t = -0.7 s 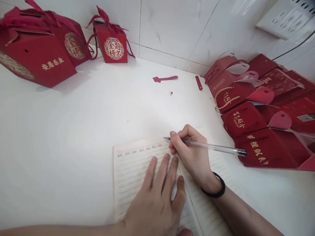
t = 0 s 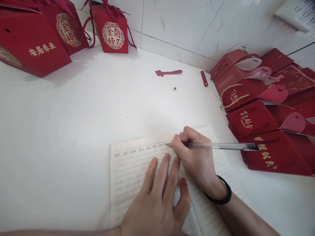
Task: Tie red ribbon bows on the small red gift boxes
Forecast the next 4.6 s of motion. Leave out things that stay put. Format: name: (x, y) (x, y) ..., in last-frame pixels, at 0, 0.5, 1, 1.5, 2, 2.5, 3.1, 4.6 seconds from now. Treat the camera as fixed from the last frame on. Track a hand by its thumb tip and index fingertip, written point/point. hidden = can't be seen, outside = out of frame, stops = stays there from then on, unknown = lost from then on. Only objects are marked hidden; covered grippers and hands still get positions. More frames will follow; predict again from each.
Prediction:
clear pen with black cap: (213, 146) (215, 145) (240, 150) (203, 129) (193, 127) (200, 143) stops
small red gift box with wide ribbon: (27, 43) (27, 43) (27, 43) (27, 43) (26, 47) (75, 168) (80, 198) (85, 209)
left hand: (191, 230)/(184, 183) (192, 231)/(184, 181) (188, 213)/(183, 183) (168, 162)/(171, 147) outside unknown
right hand: (175, 137)/(190, 148) (178, 138)/(192, 148) (197, 130)/(209, 147) (191, 115)/(187, 114) (199, 120)/(188, 110) (217, 128)/(204, 113) unknown

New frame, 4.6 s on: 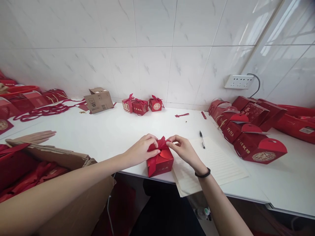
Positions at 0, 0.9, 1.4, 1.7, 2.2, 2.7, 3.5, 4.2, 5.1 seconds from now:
small red gift box with wide ribbon: (159, 159) (160, 159) (160, 160) (160, 160) (159, 160) (157, 159) (158, 165) (159, 167) (156, 168)
right hand: (166, 142)/(167, 145) (168, 146)/(167, 146) (167, 145)/(167, 146) (171, 143)/(167, 138) (164, 139)/(167, 146) (167, 146)/(170, 152) (171, 154)/(171, 162) (172, 157)/(172, 163) (170, 160)/(172, 168)

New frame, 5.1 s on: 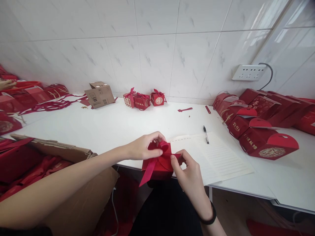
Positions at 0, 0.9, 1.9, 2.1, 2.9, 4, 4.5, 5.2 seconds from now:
left hand: (162, 152)/(164, 147) (162, 154)/(159, 155) stops
right hand: (173, 155)/(174, 163) (177, 159)/(178, 168) (153, 178)/(150, 172) (153, 173)/(148, 172) (148, 187)/(150, 180) (172, 151)/(172, 150) (166, 147)/(168, 151) (173, 148)/(175, 151)

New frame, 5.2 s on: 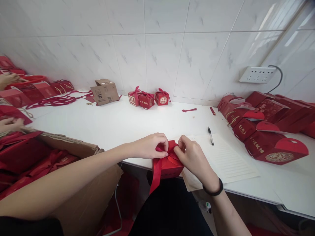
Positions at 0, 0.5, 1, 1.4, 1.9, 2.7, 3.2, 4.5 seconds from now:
left hand: (167, 154)/(165, 153) (166, 149)/(163, 152) (166, 154)/(162, 153) (165, 154)/(162, 153) (165, 155)/(162, 154) (157, 146)/(153, 148) (157, 151)/(155, 149) (163, 145)/(151, 153)
right hand: (179, 147)/(182, 150) (177, 150)/(184, 157) (174, 152)/(182, 162) (177, 157)/(185, 171) (179, 163)/(190, 178) (176, 145)/(179, 156) (176, 147)/(177, 158) (177, 145)/(180, 158)

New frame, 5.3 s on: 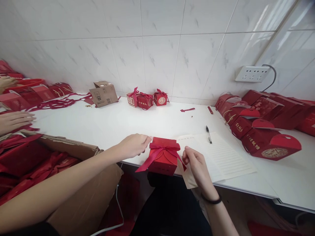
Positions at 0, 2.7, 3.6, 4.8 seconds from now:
clear pen with black cap: (209, 134) (220, 137) (210, 133) (189, 142)
left hand: (154, 137)/(146, 149) (83, 163)/(87, 142) (183, 177)/(184, 161) (183, 179)/(185, 166)
right hand: (187, 147)/(187, 161) (213, 129)/(213, 135) (194, 125)/(200, 129) (174, 143)/(182, 147)

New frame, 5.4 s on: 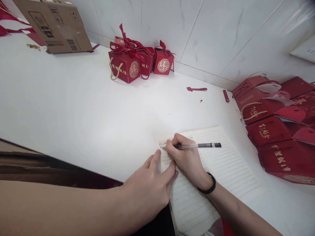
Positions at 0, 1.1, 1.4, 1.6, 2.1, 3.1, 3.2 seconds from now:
clear pen with black cap: (193, 146) (195, 142) (190, 138) (188, 136) (194, 132) (187, 138) (187, 138)
small red gift box with gold rope handle: (125, 65) (125, 65) (122, 62) (121, 64) (137, 102) (147, 146) (148, 146)
left hand: (168, 195)/(173, 176) (147, 120)/(152, 107) (128, 69)/(113, 42) (129, 64)/(108, 39) (133, 105)/(126, 65) (135, 131)/(143, 120) (137, 133)/(143, 125)
right hand: (167, 140)/(177, 150) (184, 124)/(179, 135) (182, 123)/(180, 133) (183, 122)/(184, 131) (189, 121)/(188, 131) (198, 130)/(189, 120) (197, 128)/(190, 122)

